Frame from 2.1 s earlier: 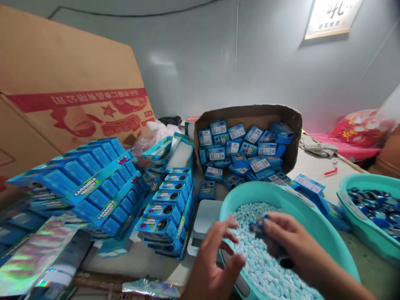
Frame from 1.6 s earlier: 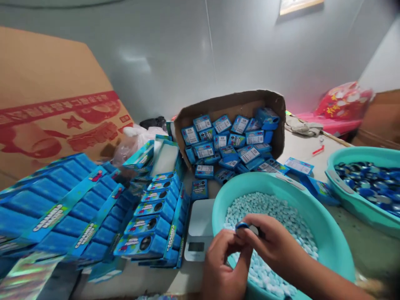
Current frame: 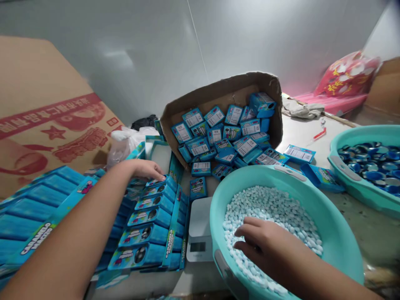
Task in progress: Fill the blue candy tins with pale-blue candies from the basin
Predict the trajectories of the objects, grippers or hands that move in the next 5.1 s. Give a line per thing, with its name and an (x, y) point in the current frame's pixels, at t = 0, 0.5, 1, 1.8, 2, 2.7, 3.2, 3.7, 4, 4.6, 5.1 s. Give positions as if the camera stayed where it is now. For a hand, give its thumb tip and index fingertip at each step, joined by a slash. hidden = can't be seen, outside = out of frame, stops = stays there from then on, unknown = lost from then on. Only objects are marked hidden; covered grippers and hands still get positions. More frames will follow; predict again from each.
handful of round blue tin lids: (253, 246) (254, 237) (265, 231) (278, 217) (281, 218) (263, 237) (262, 223) (266, 220) (264, 228) (276, 244) (289, 262)
round blue tin lid: hidden hidden hidden hidden hidden hidden (206, 227) (153, 211) (152, 214) (132, 246) hidden
left hand: (167, 182)/(161, 184) (167, 180)/(167, 176) (280, 262)/(288, 251) (159, 190)/(153, 185) (162, 190)/(154, 183) (269, 244)/(272, 234) (207, 231)/(210, 231) (162, 204)/(162, 202) (162, 209)/(160, 202) (260, 248)/(268, 241) (159, 221)/(164, 216)
right hand: (239, 245)/(236, 247) (242, 235)/(241, 242) (250, 207)/(257, 222) (259, 207)/(258, 223) (262, 209)/(261, 223) (249, 225)/(239, 221) (255, 207)/(254, 207) (260, 204)/(257, 203) (256, 210)/(254, 212) (251, 225)/(236, 221) (257, 217)/(246, 204)

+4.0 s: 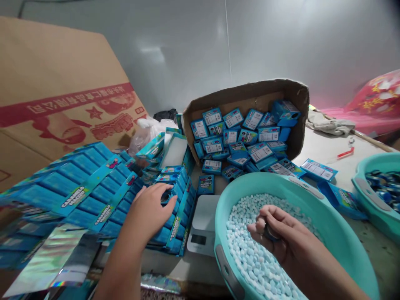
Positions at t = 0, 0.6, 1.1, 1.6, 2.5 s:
handful of round blue tin lids: (271, 232) (282, 251) (294, 271) (290, 255) (292, 260)
round blue tin lid: (166, 197) (150, 220) hidden hidden hidden
left hand: (174, 195)/(173, 189) (266, 249)/(275, 245) (174, 204)/(177, 201) unknown
right hand: (267, 213)/(264, 215) (260, 226)/(244, 219) (266, 221)/(255, 207) (293, 257)/(286, 246) (291, 270)/(291, 270)

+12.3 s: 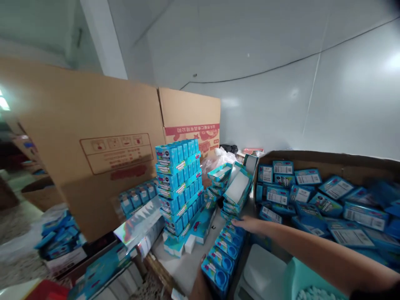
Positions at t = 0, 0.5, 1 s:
display tray of blue candy boxes: hidden (199, 207) (174, 129)

